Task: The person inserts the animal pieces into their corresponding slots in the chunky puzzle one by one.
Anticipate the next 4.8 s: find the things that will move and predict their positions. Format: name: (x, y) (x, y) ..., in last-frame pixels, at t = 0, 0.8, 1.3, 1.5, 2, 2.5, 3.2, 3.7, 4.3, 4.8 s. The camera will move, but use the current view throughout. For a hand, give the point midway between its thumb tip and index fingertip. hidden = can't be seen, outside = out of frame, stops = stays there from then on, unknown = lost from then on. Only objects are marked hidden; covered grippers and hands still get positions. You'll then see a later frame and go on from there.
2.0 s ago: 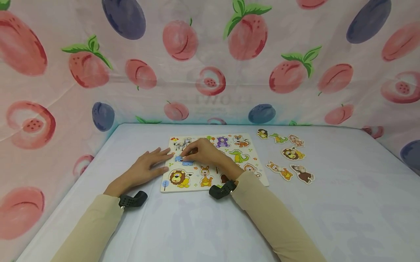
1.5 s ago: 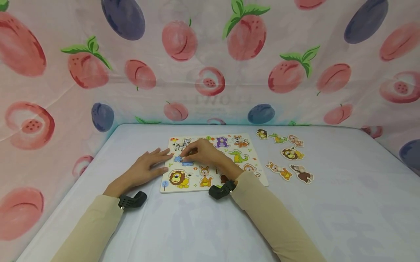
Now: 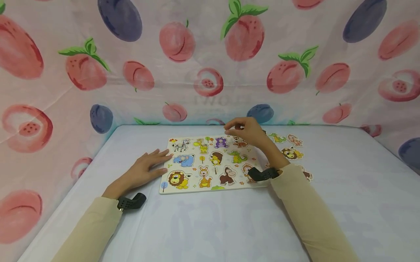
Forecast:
brown owl puzzle piece: (261, 134) (261, 134) (261, 133) (260, 134) (261, 135) (261, 136) (259, 136) (257, 135) (250, 134) (241, 135)
right hand: (227, 131) (256, 125) (261, 130) (261, 131) (261, 133) (261, 134) (260, 133) (257, 131) (250, 131) (242, 132)

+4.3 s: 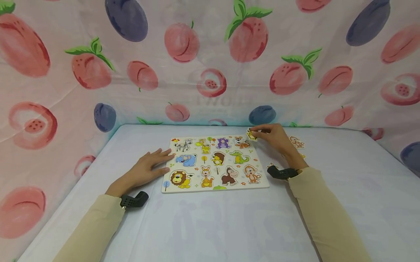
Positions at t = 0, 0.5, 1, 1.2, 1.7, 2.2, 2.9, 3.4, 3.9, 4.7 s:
brown owl puzzle piece: (252, 135) (244, 136) (237, 139) (234, 141) (229, 145) (225, 149) (219, 157) stops
right hand: (252, 132) (245, 132) (238, 136) (235, 138) (229, 141) (225, 145) (220, 153) (217, 157) stops

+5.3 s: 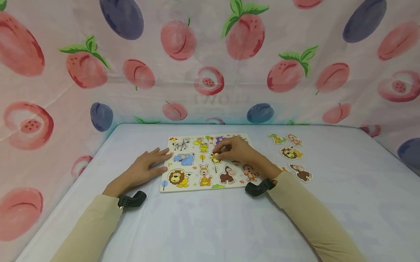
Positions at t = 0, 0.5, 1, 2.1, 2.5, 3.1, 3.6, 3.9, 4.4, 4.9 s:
right hand: (216, 154) (224, 144) (234, 135) (262, 126) (270, 128) (277, 135) (277, 137) (277, 137) (276, 134) (274, 133)

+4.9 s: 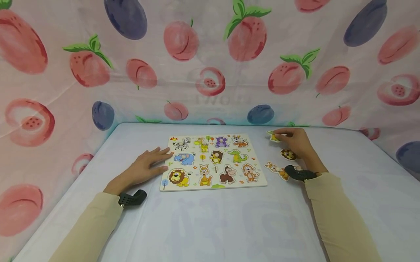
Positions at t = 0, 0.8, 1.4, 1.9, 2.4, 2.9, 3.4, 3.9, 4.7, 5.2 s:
green crocodile puzzle piece: (274, 137) (267, 137) (258, 140) (251, 142) (245, 147) (240, 153) (238, 156) stops
right hand: (275, 134) (266, 136) (258, 139) (252, 140) (246, 144) (241, 149) (238, 154) (238, 154) (238, 155) (244, 147)

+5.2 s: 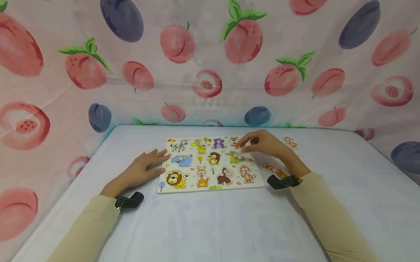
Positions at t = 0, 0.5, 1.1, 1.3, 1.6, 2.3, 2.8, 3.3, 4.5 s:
lion puzzle piece: (289, 156) (289, 156) (289, 156) (289, 156) (289, 156) (288, 155) (287, 156) (287, 154) (264, 149)
right hand: (241, 149) (260, 153) (278, 163) (284, 163) (289, 159) (286, 154) (286, 155) (286, 153) (263, 148)

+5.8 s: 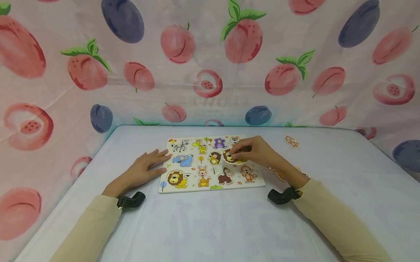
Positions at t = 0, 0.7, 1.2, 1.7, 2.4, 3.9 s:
lion puzzle piece: (234, 156) (216, 160) (206, 164) (196, 169) (180, 176) (178, 179)
right hand: (233, 156) (216, 160) (205, 164) (194, 168) (178, 173) (175, 176)

